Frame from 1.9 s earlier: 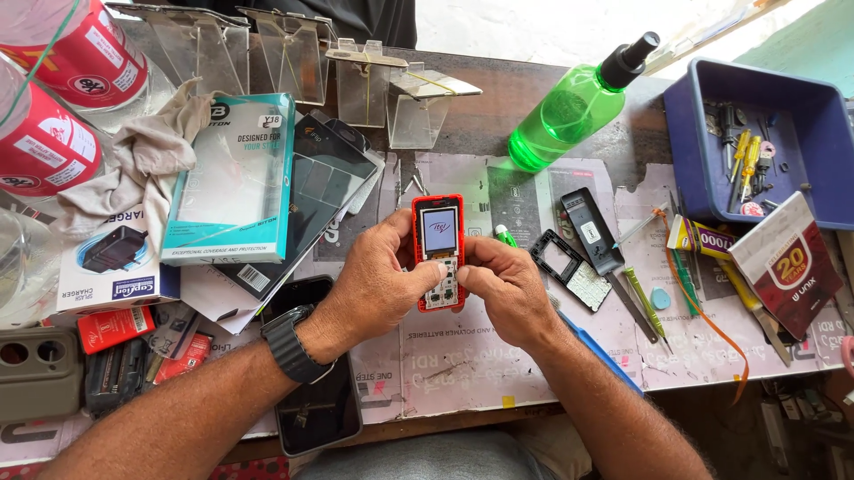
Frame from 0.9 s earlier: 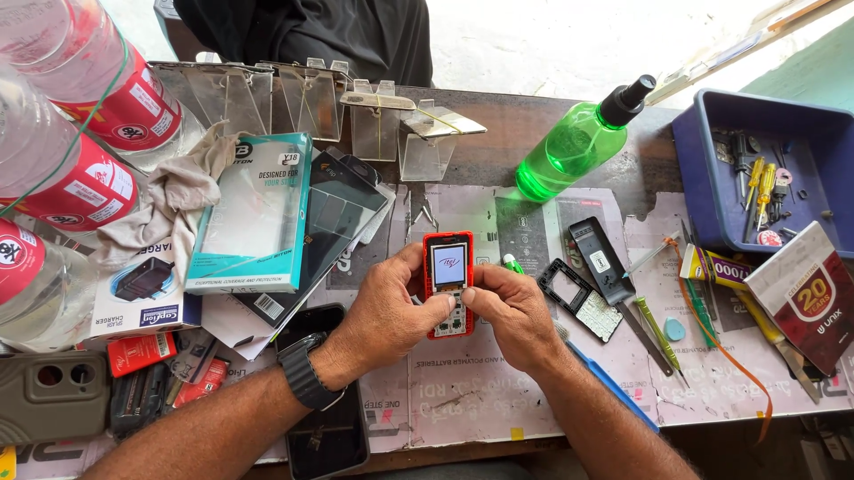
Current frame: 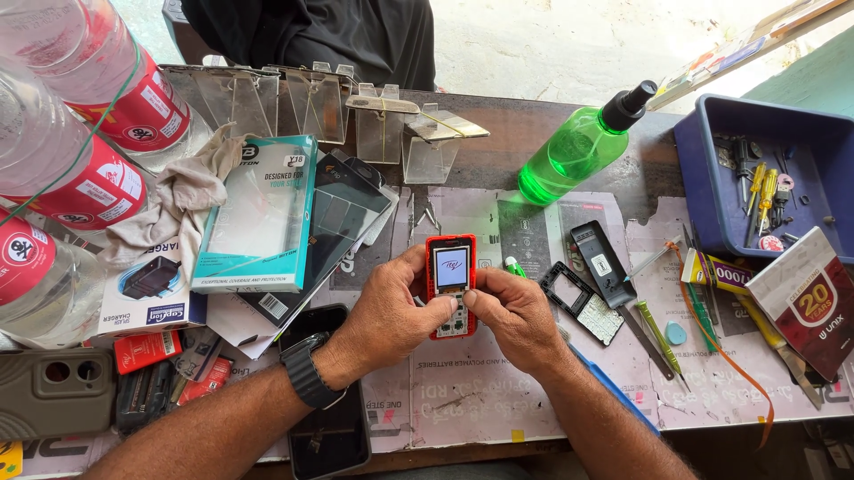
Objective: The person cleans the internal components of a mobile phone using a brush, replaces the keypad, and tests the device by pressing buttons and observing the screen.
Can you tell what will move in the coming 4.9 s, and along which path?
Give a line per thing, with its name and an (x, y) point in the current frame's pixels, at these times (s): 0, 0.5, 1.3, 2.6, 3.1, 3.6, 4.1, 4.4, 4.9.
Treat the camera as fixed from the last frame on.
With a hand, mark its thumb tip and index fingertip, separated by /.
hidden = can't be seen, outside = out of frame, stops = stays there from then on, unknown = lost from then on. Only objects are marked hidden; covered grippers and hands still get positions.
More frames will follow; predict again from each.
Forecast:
left hand: (451, 302)/(459, 260) (451, 302)/(459, 261) (452, 302)/(459, 262) (440, 302)/(458, 263) (439, 302)/(453, 258) (440, 305)/(439, 245) stops
right hand: (471, 296)/(456, 285) (470, 297)/(455, 284) (472, 296)/(455, 287) (472, 295)/(456, 284) (469, 300)/(454, 291) (468, 305)/(452, 294) (466, 306)/(451, 296) (465, 315)/(448, 290) (465, 307)/(449, 292)

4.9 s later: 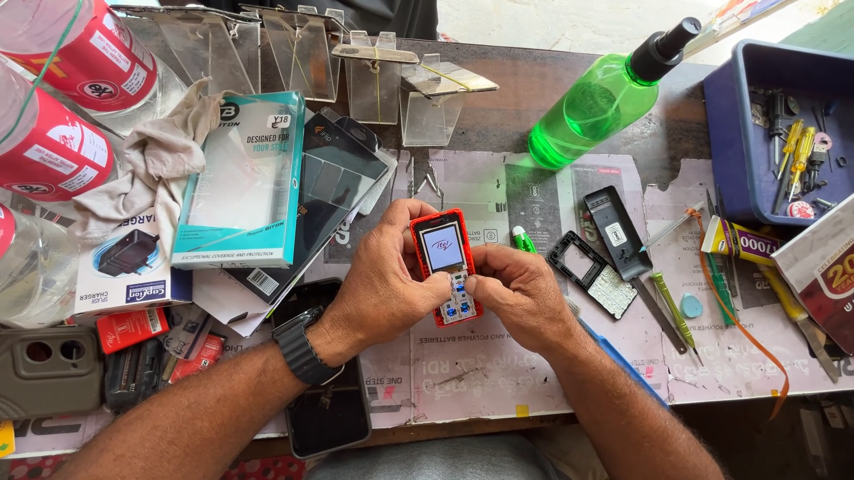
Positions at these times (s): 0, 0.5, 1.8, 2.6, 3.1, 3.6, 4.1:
left hand: (443, 276)/(436, 220) (445, 278)/(426, 184) (444, 271)/(408, 167) (442, 264)/(400, 168) (442, 266)/(403, 173) stops
right hand: (469, 281)/(452, 264) (466, 289)/(444, 273) (462, 297)/(443, 263) (438, 298)/(423, 265) (439, 295)/(426, 271) (439, 291)/(428, 273) (467, 286)/(430, 271)

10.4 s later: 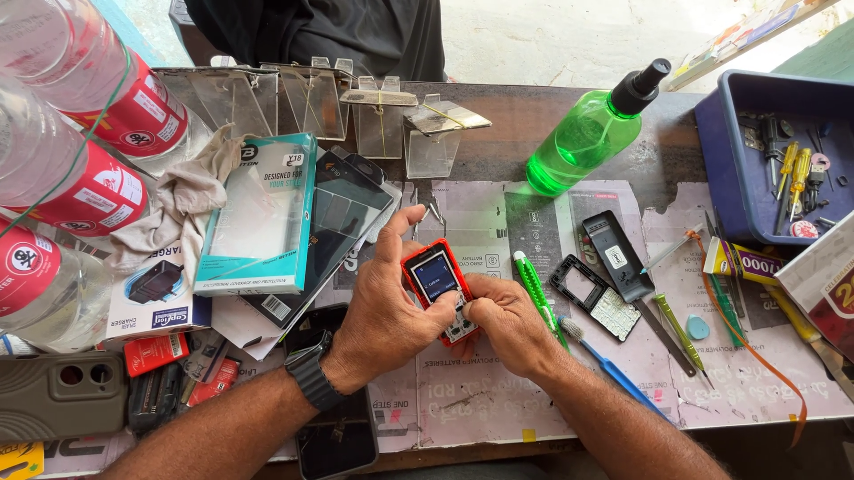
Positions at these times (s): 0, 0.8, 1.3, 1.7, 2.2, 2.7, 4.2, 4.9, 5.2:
red keypad phone: (442, 293) (442, 292) (442, 294) (444, 288) (444, 280) (444, 252) (432, 277) (438, 262) (444, 265)
left hand: (451, 295)/(419, 206) (453, 294)/(423, 209) (454, 297)/(428, 213) (456, 294)/(435, 217) (448, 286)/(427, 216) (445, 267)/(421, 252) (435, 270)/(444, 265) (456, 288)/(442, 250) (465, 289)/(446, 237)
right hand: (473, 311)/(438, 298) (474, 309)/(436, 291) (475, 310)/(441, 302) (475, 305)/(442, 295) (476, 305)/(449, 295) (455, 294)/(442, 259) (461, 326)/(448, 279) (469, 317)/(453, 264) (467, 306)/(453, 263)

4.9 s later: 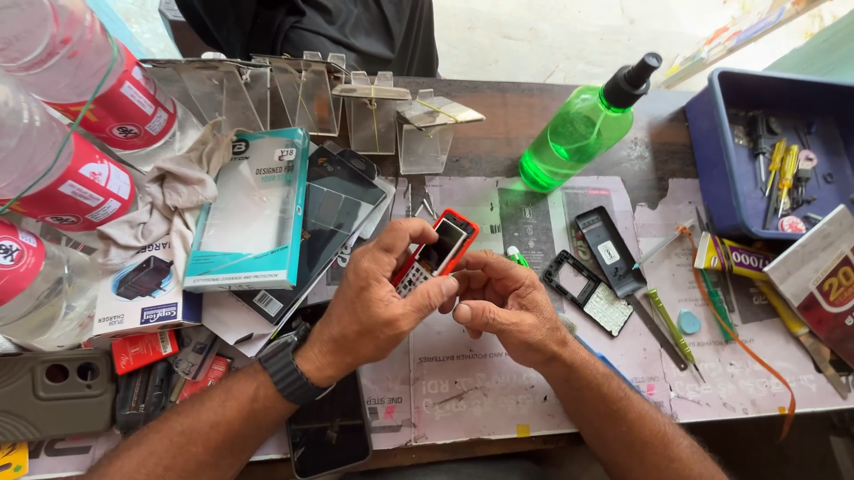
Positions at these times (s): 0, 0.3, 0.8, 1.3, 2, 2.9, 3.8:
red keypad phone: (432, 259) (438, 261) (447, 273) (447, 268) (453, 272) (450, 270) (430, 268)
left hand: (450, 284)/(436, 246) (459, 285)/(440, 233) (435, 276)/(418, 209) (440, 277)/(427, 217) (448, 289)/(448, 229) (440, 281)/(433, 226) (427, 251)/(445, 255)
right hand: (463, 313)/(447, 261) (462, 303)/(447, 260) (470, 277)/(453, 258) (470, 293)/(449, 277) (478, 294)/(458, 288) (474, 291)/(447, 278) (452, 320)/(440, 276)

